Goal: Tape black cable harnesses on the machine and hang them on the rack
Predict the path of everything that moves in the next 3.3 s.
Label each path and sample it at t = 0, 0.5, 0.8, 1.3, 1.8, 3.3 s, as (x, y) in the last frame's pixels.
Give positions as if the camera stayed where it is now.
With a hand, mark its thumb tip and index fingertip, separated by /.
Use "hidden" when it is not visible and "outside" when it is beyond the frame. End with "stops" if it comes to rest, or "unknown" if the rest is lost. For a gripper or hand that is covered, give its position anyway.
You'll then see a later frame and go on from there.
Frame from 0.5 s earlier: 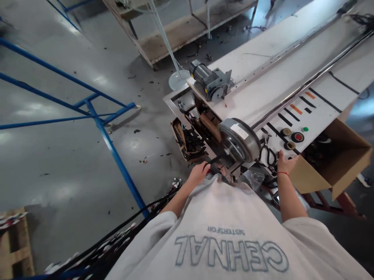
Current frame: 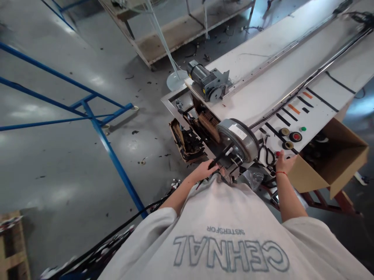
black cable harness with connectors: (215, 161) (214, 162) (219, 156) (220, 157) (220, 149) (211, 148)
left hand: (216, 167)/(215, 168) (211, 166)/(212, 165) (219, 158)/(218, 160) (221, 152)/(221, 158) (224, 151)/(222, 149) (216, 144)/(206, 150)
right hand: (280, 150)/(296, 155) (279, 150)/(296, 156) (279, 150)/(295, 154) (277, 142)/(296, 139) (240, 117)/(238, 126) (254, 155)/(253, 164)

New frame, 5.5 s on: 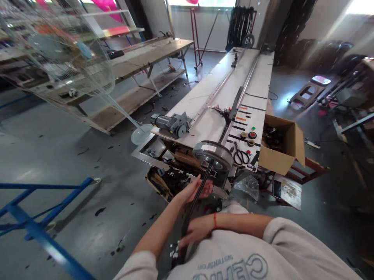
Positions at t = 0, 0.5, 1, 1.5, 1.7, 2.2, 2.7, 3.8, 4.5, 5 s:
black cable harness with connectors: (198, 194) (199, 183) (203, 172) (201, 177) (201, 179) (205, 178) stops
small roll of black tape: (250, 143) (250, 143) (250, 143) (250, 143) (250, 143) (253, 144) (251, 145) (249, 144) (237, 172) (230, 190)
long grey metal clamp lever: (237, 101) (226, 123) (223, 126) (228, 117) (229, 112) stops
left hand: (204, 195)/(208, 208) (205, 176)/(204, 182) (203, 167)/(207, 174) (202, 174)/(203, 179) (205, 173)/(202, 176) (213, 158)/(211, 157) (235, 154)/(234, 153) (249, 151)/(244, 144) (235, 176)/(234, 174) (226, 193)/(226, 194)
right hand: (172, 259)/(181, 253) (222, 113)/(224, 117) (227, 113)/(227, 112) (247, 112)/(241, 113) (243, 128)/(242, 129) (251, 147)/(249, 143) (249, 148)/(248, 148) (248, 154)/(245, 155) (239, 178)/(236, 181) (234, 193)/(233, 198)

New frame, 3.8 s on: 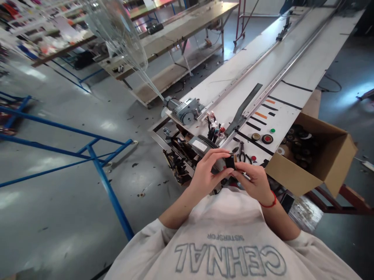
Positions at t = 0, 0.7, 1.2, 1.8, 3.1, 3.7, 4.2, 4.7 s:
black cable harness with connectors: (197, 173) (197, 173) (197, 173) (197, 173) (193, 182) (198, 177) (193, 185) (199, 185)
small roll of black tape: (231, 162) (224, 182) (214, 197) (201, 192) hidden hidden hidden hidden
left hand: (231, 169)/(230, 158) (222, 185)/(223, 182) (210, 197)/(210, 198) (199, 193)/(204, 192) (187, 188)/(190, 194) (193, 173)/(192, 190) (188, 188)/(190, 197) (197, 188)/(196, 190)
right hand: (233, 172)/(228, 171) (225, 189)/(221, 191) (216, 201)/(215, 206) (204, 197)/(205, 194) (190, 180)/(198, 185) (189, 169)/(196, 170) (181, 185)/(182, 180) (189, 177)/(191, 177)

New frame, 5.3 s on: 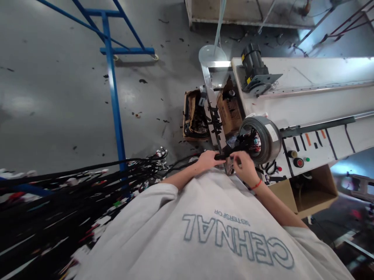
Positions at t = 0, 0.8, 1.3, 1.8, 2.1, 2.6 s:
black cable harness with connectors: (222, 156) (225, 158) (227, 150) (211, 147) outside outside
left hand: (226, 162)/(221, 159) (225, 162)/(219, 166) (223, 153)/(221, 151) (208, 157)/(213, 157) unknown
right hand: (233, 161)/(230, 160) (223, 164)/(220, 167) (286, 169)/(283, 162) (264, 181)/(253, 180) (126, 168)/(148, 163) outside

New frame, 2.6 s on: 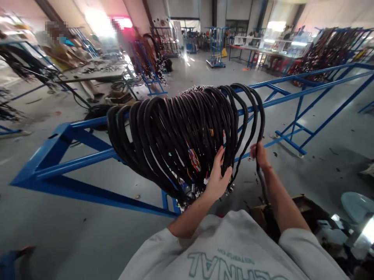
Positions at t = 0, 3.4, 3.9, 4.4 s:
black cable harness with exposed orange wires: hidden (232, 119) (237, 149) (241, 174)
left hand: (233, 167)/(226, 148) (240, 123)/(239, 127) (252, 158)/(254, 162) (243, 178)/(241, 178)
right hand: (261, 139)/(254, 149) (288, 91)/(282, 95) (242, 141)/(233, 144) (242, 125)/(235, 123)

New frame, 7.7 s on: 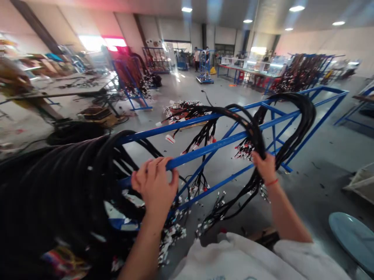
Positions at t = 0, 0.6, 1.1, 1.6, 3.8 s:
black cable harness with exposed orange wires: hidden (235, 149) (182, 156) (125, 194) hidden
small bunch of black cable harnesses: (257, 142) (249, 151) (268, 122) (263, 114) outside
left hand: (173, 167)/(170, 158) (246, 150)/(242, 151) (186, 148)/(191, 157) (147, 222)/(164, 231) unknown
right hand: (254, 149)/(259, 158) (235, 119)/(231, 113) (245, 113)/(246, 112) (254, 103)/(255, 105) unknown

